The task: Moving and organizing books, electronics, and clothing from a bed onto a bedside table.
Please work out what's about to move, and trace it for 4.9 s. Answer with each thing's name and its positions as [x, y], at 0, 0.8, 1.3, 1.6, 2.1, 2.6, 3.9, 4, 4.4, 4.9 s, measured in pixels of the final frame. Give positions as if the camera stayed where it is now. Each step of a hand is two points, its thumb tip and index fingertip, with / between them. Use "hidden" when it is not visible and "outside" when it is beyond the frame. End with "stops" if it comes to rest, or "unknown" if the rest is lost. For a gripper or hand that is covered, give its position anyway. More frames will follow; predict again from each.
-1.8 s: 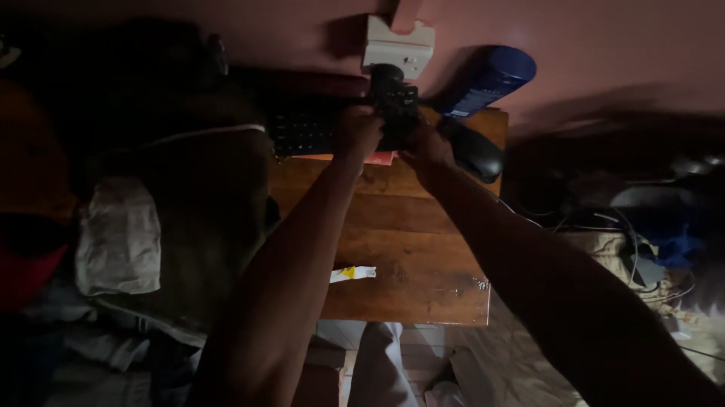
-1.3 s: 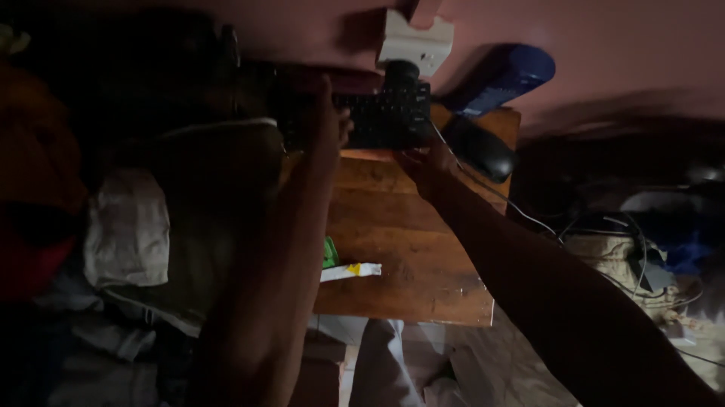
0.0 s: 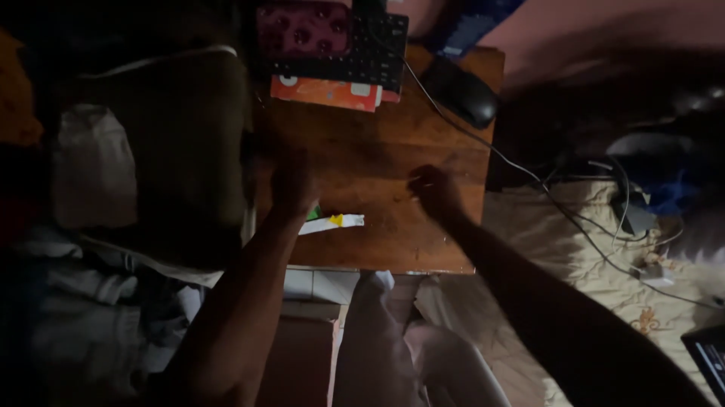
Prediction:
small green packet: [313, 211] [320, 238] [341, 242] [353, 243] [396, 247] [512, 226] [285, 205] [263, 193] [241, 165] [258, 199]
white and yellow wrapper strip: [331, 223] [421, 223] [454, 231] [458, 231] [468, 227] [509, 248] [287, 223] [265, 216] [242, 197] [253, 227]
blue cloth: [666, 192] [666, 192] [666, 192] [666, 192] [666, 192] [666, 192] [352, 129] [310, 121] [291, 219] [328, 142]
left hand: [317, 170]/[311, 156] [327, 209]/[304, 195] [341, 215]/[316, 196] [349, 242]/[333, 216] [385, 230]/[377, 225] [491, 209]/[483, 202] [283, 205]/[284, 195] [264, 201]/[261, 186] [239, 163]/[249, 164] [256, 200]/[250, 190]
right hand: [408, 184]/[404, 176] [417, 218]/[419, 211] [445, 228]/[442, 221] [442, 230]/[445, 221] [448, 227]/[448, 221] [598, 226]/[617, 205] [320, 146]/[336, 113] [290, 140]/[298, 105] [355, 188]/[372, 160] [314, 162]/[328, 130]

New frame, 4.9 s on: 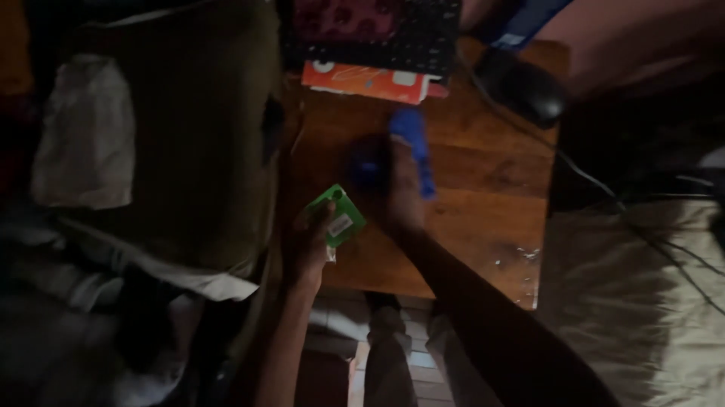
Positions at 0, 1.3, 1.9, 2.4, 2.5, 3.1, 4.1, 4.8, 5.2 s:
small green packet: [336, 217] [405, 207] [417, 202] [440, 184] [439, 180] [520, 174] [595, 200] [331, 218] [355, 198]
white and yellow wrapper strip: [331, 249] [411, 178] [416, 174] [438, 157] [438, 148] [506, 166] [577, 200] [332, 206] [341, 201]
blue cloth: [397, 158] [469, 240] [522, 221] [384, 263] [396, 246] outside outside stops
left hand: [327, 218]/[315, 207] [403, 192]/[394, 183] [420, 189]/[404, 182] [435, 170]/[422, 164] [441, 163]/[425, 157] [523, 158]/[504, 152] [606, 186]/[588, 180] [327, 210]/[315, 200] [373, 187]/[349, 163]
right hand: [391, 179]/[410, 145] [475, 252]/[484, 221] [524, 237]/[549, 208] [417, 265]/[410, 242] [443, 255]/[436, 232] outside [640, 204]/[633, 194] [403, 239]/[405, 222] [518, 247]/[516, 237]

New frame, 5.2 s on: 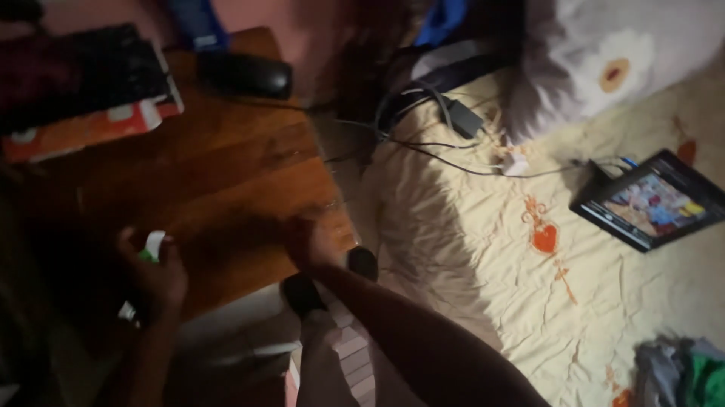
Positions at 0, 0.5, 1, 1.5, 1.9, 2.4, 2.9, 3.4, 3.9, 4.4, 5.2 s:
small green packet: [147, 260] [162, 255] stops
white and yellow wrapper strip: [144, 269] [162, 241] stops
black power adapter with cable: [461, 118] [461, 118] [461, 118] [507, 83] [454, 20] [67, 26] [20, 101] [59, 154] [27, 136] outside outside
white charger with cable: [514, 165] [514, 165] [514, 165] [579, 126] [566, 82] [311, 22] [139, 92] [67, 72] [20, 31] stops
left hand: [163, 240]/[129, 232] [395, 170]/[390, 152] [508, 111]/[533, 74] [503, 97]/[513, 62] [465, 48]/outside [135, 29]/[47, 36] [30, 93]/outside [65, 123]/[75, 121] [31, 131]/outside [264, 114]/[256, 78] [621, 161]/[620, 153]
right hand: [297, 222]/[299, 213] [511, 220]/[506, 214] [555, 154]/[568, 121] [563, 127]/[567, 111] [568, 73]/[560, 68] [305, 49]/[311, 19] [112, 86]/[111, 65] [47, 81]/[37, 61] [111, 109]/[110, 97] [341, 135]/[338, 134] [674, 225]/[659, 224]

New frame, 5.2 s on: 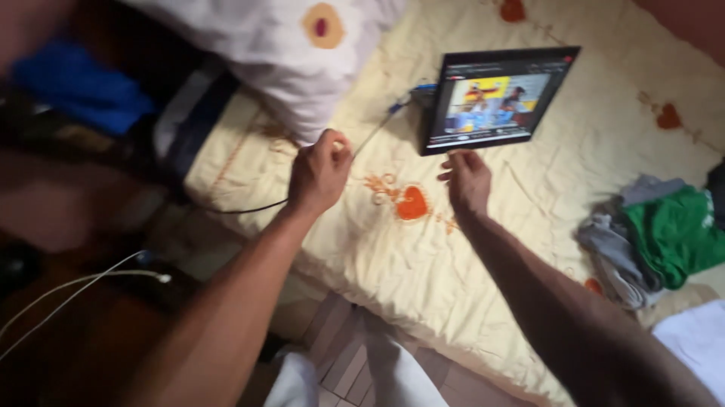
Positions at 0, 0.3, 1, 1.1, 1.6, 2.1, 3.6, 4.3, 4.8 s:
black convertible laptop: [496, 101] [496, 101] [473, 112] [480, 111] [385, 113] [116, 320] outside outside outside
left hand: [348, 153]/[342, 144] [431, 111]/[424, 111] [431, 96]/[440, 96] [432, 96]/[439, 97] [283, 181]/[291, 186] outside outside outside outside
right hand: [453, 155]/[447, 156] [612, 125]/[593, 128] [610, 55]/[572, 70] [611, 53]/[569, 67] [469, 67]/[438, 56] outside outside outside outside

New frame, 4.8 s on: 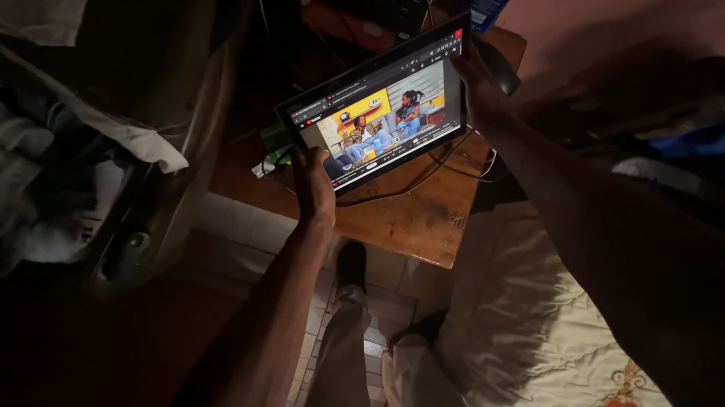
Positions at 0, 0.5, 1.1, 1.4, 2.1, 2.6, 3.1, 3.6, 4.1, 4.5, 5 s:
black convertible laptop: [379, 115] [384, 108] [445, 175] stops
left hand: [322, 149]/[317, 144] [341, 164]/[323, 162] [655, 368]/[598, 314] outside outside outside outside outside outside outside outside
right hand: [453, 56]/[455, 33] [482, 135]/[502, 107] outside outside outside outside outside outside outside outside outside

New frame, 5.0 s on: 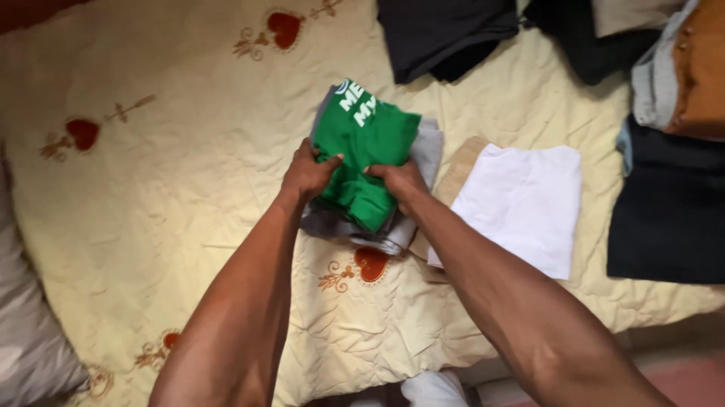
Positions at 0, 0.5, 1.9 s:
folded green and gray shirts: [362, 153] [395, 182] [151, 395]
left hand: [338, 156]/[309, 138] [363, 159]/[346, 144] outside
right hand: [368, 169]/[375, 158] [410, 191]/[401, 185] outside

